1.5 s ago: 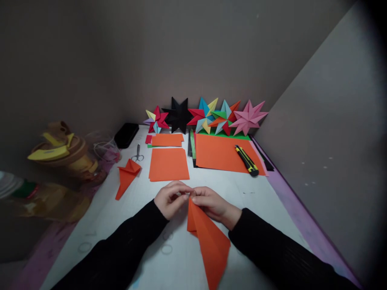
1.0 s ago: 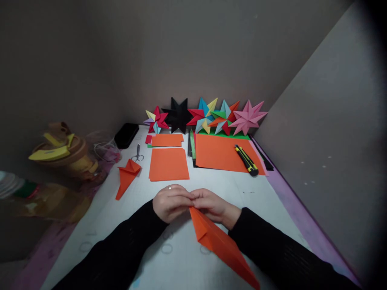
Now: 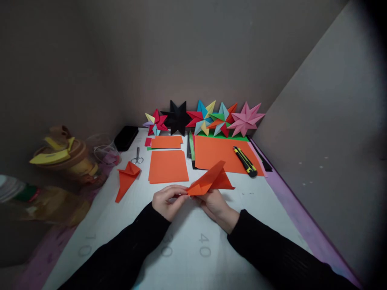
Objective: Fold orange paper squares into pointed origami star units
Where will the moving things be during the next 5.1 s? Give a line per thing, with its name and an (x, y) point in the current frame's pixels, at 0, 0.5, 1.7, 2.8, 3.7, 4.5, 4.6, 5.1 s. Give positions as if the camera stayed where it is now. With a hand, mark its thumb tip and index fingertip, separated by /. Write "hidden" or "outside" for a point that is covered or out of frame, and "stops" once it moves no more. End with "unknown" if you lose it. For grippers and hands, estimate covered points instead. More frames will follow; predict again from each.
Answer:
folded orange paper: (210, 180) (207, 184) (204, 177) (197, 179) (180, 172) (174, 173) (171, 173) (161, 175)
left hand: (186, 195)/(187, 195) (186, 198)/(193, 193) (188, 194)/(188, 195) (188, 195)/(187, 202) (177, 182)/(172, 190) (186, 188)/(184, 196) (185, 186)/(184, 195) (174, 178)/(169, 194)
right hand: (192, 192)/(195, 190) (191, 195)/(192, 188) (191, 192)/(195, 198) (189, 193)/(190, 194) (184, 200)/(192, 206) (184, 201)/(191, 206) (184, 199)/(190, 204) (186, 196)/(186, 198)

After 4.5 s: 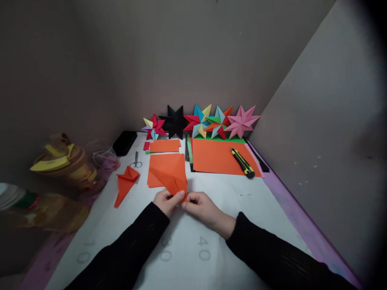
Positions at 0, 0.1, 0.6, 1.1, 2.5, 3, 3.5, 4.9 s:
folded orange paper: (172, 176) (169, 176) (159, 178) (170, 185) (181, 182) (206, 173) (179, 184) (186, 193)
left hand: (184, 191)/(182, 199) (183, 189)/(182, 198) (172, 181)/(167, 198) (157, 172)/(159, 187) (188, 196)/(177, 210) (192, 211)/(193, 216) (175, 185)/(166, 179) (170, 195)/(180, 187)
right hand: (182, 204)/(189, 209) (182, 202)/(188, 206) (184, 199)/(184, 201) (183, 200)/(190, 206) (193, 188)/(190, 183) (201, 176)/(198, 173) (187, 198)/(186, 192) (198, 197)/(190, 183)

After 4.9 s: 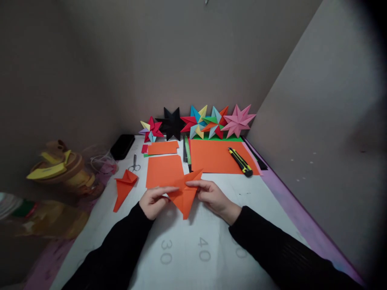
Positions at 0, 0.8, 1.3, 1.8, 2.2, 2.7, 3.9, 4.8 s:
folded orange paper: (184, 194) (184, 190) (186, 214) (186, 219) (186, 219) (187, 217) (189, 214) (187, 214)
left hand: (169, 198)/(178, 189) (171, 195)/(175, 189) (162, 219)/(175, 208) (182, 211)/(187, 210) (180, 210)/(186, 211) (185, 214)/(188, 213) (179, 217)/(187, 213) (176, 215)/(187, 212)
right hand: (197, 199)/(188, 184) (193, 191)/(191, 190) (206, 193)/(195, 191) (191, 206)/(189, 209) (191, 205)/(190, 210) (192, 214)/(189, 212) (203, 247)/(189, 239) (201, 221)/(192, 220)

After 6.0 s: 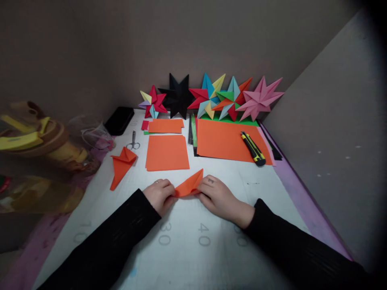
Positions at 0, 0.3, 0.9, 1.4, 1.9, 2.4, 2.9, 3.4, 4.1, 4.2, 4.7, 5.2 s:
folded orange paper: (189, 186) (188, 185) (186, 186) (185, 184) (186, 185) (189, 180) (191, 181) (192, 180) (191, 184) (191, 184) (190, 185) (195, 180)
left hand: (175, 197)/(173, 199) (175, 192)/(173, 194) (166, 184)/(164, 188) (205, 250)/(199, 199) (184, 239)/(175, 198) (194, 229)/(194, 191) (194, 228)/(193, 191) (189, 199)/(194, 190) (192, 174)/(186, 175) (192, 173)/(186, 175) (192, 173)/(187, 174) (196, 187)/(197, 170)
right hand: (201, 193)/(196, 194) (198, 188)/(201, 192) (199, 185)/(200, 186) (199, 184)/(200, 185) (199, 184)/(201, 185) (200, 183)/(202, 186) (209, 192)/(196, 189) (210, 194)/(197, 193) (214, 191)/(200, 195) (214, 192)/(200, 197) (212, 192)/(198, 195) (207, 196)/(199, 195)

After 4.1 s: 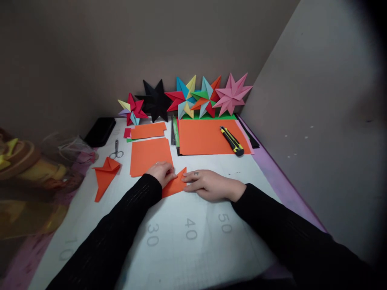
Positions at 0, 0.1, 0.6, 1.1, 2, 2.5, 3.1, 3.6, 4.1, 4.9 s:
folded orange paper: (175, 184) (175, 184) (175, 185) (177, 180) (172, 185) (176, 181) (181, 173) (182, 195) (187, 173) (190, 179)
left hand: (177, 174)/(171, 176) (176, 174)/(171, 176) (177, 173)/(172, 175) (179, 186)/(179, 169) (162, 208)/(159, 199) (175, 184)/(169, 180) (183, 189)/(184, 189) (174, 178)/(170, 175) (168, 177)/(169, 169) (171, 177)/(173, 174)
right hand: (197, 187)/(184, 193) (197, 188)/(184, 195) (194, 189)/(182, 193) (190, 192)/(184, 193) (199, 185)/(190, 192) (195, 177)/(185, 179) (191, 181)/(186, 180) (200, 207)/(187, 179) (196, 167)/(193, 172) (195, 169)/(192, 172)

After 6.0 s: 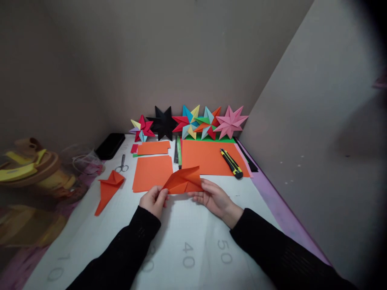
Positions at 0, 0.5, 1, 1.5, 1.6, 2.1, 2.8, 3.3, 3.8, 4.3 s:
folded orange paper: (183, 182) (184, 180) (184, 182) (182, 188) (181, 191) (186, 205) (186, 209) (186, 212) (187, 212) (187, 202)
left hand: (167, 188)/(166, 197) (165, 187)/(164, 194) (169, 190)/(167, 194) (171, 192)/(170, 196) (171, 193)/(172, 195) (173, 204)/(179, 205) (170, 206)/(182, 201) (172, 208)/(183, 202) (173, 208)/(185, 203) (181, 203)/(183, 209)
right hand: (200, 184)/(194, 180) (202, 180)/(195, 181) (199, 186)/(195, 181) (199, 188)/(199, 189) (198, 190)/(200, 186) (193, 196)/(189, 198) (196, 200)/(191, 204) (198, 203)/(192, 209) (197, 204)/(193, 209) (199, 200)/(194, 201)

